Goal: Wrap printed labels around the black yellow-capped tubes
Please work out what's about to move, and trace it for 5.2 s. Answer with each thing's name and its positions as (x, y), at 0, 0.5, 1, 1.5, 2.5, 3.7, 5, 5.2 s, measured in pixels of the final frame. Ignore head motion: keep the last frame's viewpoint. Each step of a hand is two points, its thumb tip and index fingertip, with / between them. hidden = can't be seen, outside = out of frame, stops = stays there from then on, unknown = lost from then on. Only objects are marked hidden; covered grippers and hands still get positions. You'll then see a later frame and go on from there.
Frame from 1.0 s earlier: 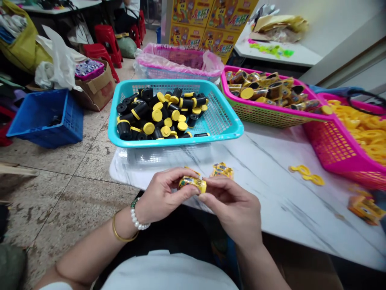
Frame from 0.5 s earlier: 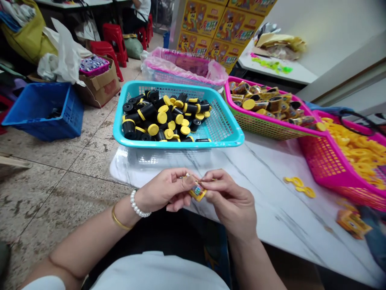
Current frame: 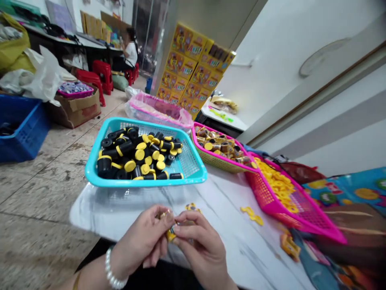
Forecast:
yellow printed label sleeve: (166, 218) (165, 219) (164, 225) (160, 224) (146, 215) (153, 204) (154, 207) (153, 207)
left hand: (175, 210)/(174, 218) (159, 214)/(159, 213) (158, 214)/(161, 219) (159, 224)/(154, 232) (148, 207)/(147, 218) (155, 204)/(150, 202) (159, 204)/(153, 207) (157, 204)/(151, 207)
right hand: (180, 229)/(179, 228) (218, 170)/(218, 167) (169, 219)/(168, 224) (163, 222)/(164, 222) (166, 191)/(166, 203) (174, 213)/(168, 197) (171, 194)/(169, 211) (167, 197)/(167, 208)

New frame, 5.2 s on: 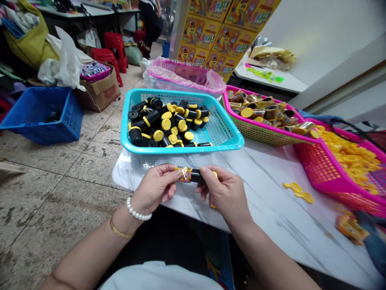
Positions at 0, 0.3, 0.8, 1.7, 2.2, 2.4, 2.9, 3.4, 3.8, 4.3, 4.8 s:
yellow printed label sleeve: (183, 175) (183, 175) (185, 176) (190, 182) (184, 186) (182, 183) (181, 186) (178, 179) (180, 182) (178, 177) (189, 189)
black yellow-capped tube: (201, 176) (201, 176) (203, 176) (208, 185) (199, 192) (196, 190) (195, 192) (191, 184) (194, 187) (189, 179) (195, 191)
left hand: (188, 171)/(180, 175) (188, 171)/(179, 175) (188, 173)/(179, 178) (204, 190)/(197, 175) (200, 194)/(200, 189) (199, 194)/(201, 193) (199, 193)/(192, 195) (196, 184)/(189, 190) (197, 187)/(190, 193) (192, 181)/(192, 189) (203, 198)/(198, 186)
right hand: (199, 165)/(197, 177) (199, 161)/(197, 179) (204, 163)/(199, 177) (206, 181)/(202, 180) (207, 189)/(194, 184) (203, 188)/(194, 185) (203, 192)/(196, 187) (198, 185)/(190, 180) (200, 181)/(193, 180) (202, 173)/(189, 168) (204, 198)/(202, 191)

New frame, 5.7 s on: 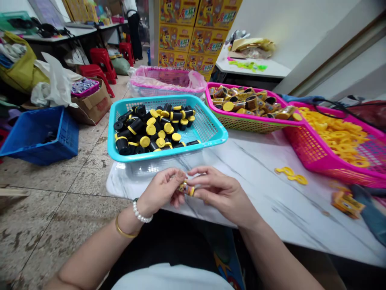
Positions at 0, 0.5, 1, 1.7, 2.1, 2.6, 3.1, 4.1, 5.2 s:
yellow printed label sleeve: (183, 188) (183, 180) (218, 146) hidden hidden hidden hidden hidden hidden
black yellow-capped tube: (188, 189) (187, 186) (220, 149) hidden hidden hidden hidden hidden hidden
yellow printed label sleeve: (213, 199) (213, 199) (213, 199) (210, 194) (193, 184) (178, 187) (168, 188) (158, 183) (187, 109)
left hand: (187, 170)/(186, 182) (196, 179)/(190, 188) (188, 184)/(187, 170) (199, 188)/(196, 192) (194, 184)/(191, 189) (160, 192)/(165, 196) (165, 192)/(165, 194) (152, 187)/(146, 182) (198, 108)/(181, 105)
right hand: (193, 191)/(190, 178) (191, 192)/(191, 190) (226, 150)/(224, 153) (211, 184)/(209, 189) (200, 187)/(197, 178) (180, 180)/(186, 201) (168, 188)/(170, 201) (157, 184)/(164, 199) (188, 111)/(187, 120)

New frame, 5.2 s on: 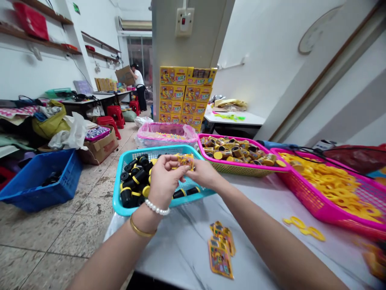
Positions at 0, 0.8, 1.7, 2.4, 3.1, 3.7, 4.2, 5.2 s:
yellow printed label sleeve: (184, 162) (188, 169) (204, 170) (196, 164) (196, 163) (194, 163) (192, 162) (197, 163)
black yellow-capped tube: hidden (198, 173) (210, 161) (211, 158) (213, 155) (209, 157) (207, 160) (206, 163)
left hand: (191, 168)/(178, 163) (192, 175)/(182, 169) (212, 171)/(200, 170) (196, 162)/(194, 164) (197, 160)/(193, 163) (194, 160)/(190, 161) (194, 158)/(188, 160) (200, 159)/(194, 161)
right hand: (185, 163)/(184, 169) (200, 170)/(197, 176) (211, 165)/(208, 169) (212, 159)/(211, 154) (214, 155)/(213, 154) (209, 163)/(212, 156) (207, 160)/(208, 158) (205, 170)/(208, 159)

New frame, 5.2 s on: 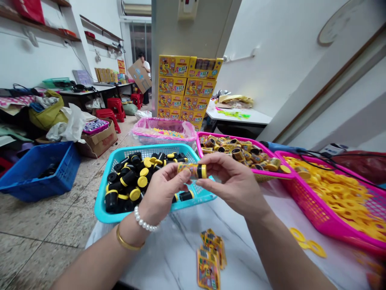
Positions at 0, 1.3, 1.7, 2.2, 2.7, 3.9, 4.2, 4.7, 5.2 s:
yellow printed label sleeve: (188, 170) (183, 174) (191, 184) (174, 167) (174, 167) hidden hidden hidden hidden
black yellow-capped tube: (198, 171) (188, 175) (195, 185) (174, 168) (174, 168) hidden hidden hidden hidden
yellow printed label sleeve: (208, 270) (208, 270) (208, 270) (208, 270) (208, 270) (186, 182) (184, 175) (177, 173) (176, 175)
black yellow-capped tube: (186, 196) (186, 196) (186, 196) (185, 197) (197, 170) (200, 187) (201, 176) (195, 180) (192, 177)
left hand: (191, 166)/(185, 166) (198, 173)/(190, 173) (196, 169)/(195, 183) (174, 158)/(170, 166) (202, 218)/(201, 223) (183, 186)/(183, 189) (180, 178)/(168, 174) (179, 178)/(176, 178) (175, 173)/(173, 176)
right hand: (196, 178)/(201, 165) (191, 173)/(193, 174) (199, 185)/(195, 176) (190, 191)/(185, 192) (195, 181)/(196, 174) (185, 189)/(188, 195) (188, 178)/(191, 180) (185, 182)/(179, 184) (187, 181)/(188, 171)

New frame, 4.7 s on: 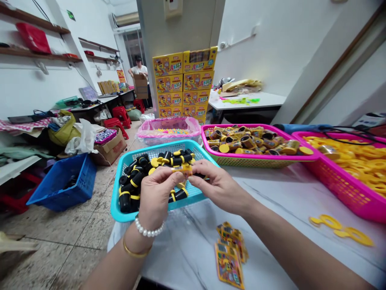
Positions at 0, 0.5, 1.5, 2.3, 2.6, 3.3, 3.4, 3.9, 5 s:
yellow printed label sleeve: (183, 170) (182, 172) (183, 175) (185, 175) (182, 177) (184, 177) (188, 181) (183, 177) hidden
black yellow-capped tube: (201, 174) (198, 171) (198, 175) (197, 177) (190, 177) (189, 179) (192, 182) (185, 182) hidden
left hand: (184, 173)/(181, 173) (179, 169)/(179, 172) (186, 170)/(183, 174) (186, 172)/(181, 165) (195, 179)/(189, 174) (190, 173)/(188, 176) (189, 170)/(186, 176) (187, 169)/(190, 189) (170, 165)/(168, 172)
right hand: (191, 176)/(185, 179) (193, 175)/(193, 166) (193, 176)/(199, 171) (190, 183)/(195, 171) (196, 184)/(188, 166) (191, 180)/(187, 168) (194, 185)/(186, 169) (189, 185)/(190, 178) (187, 161)/(185, 158)

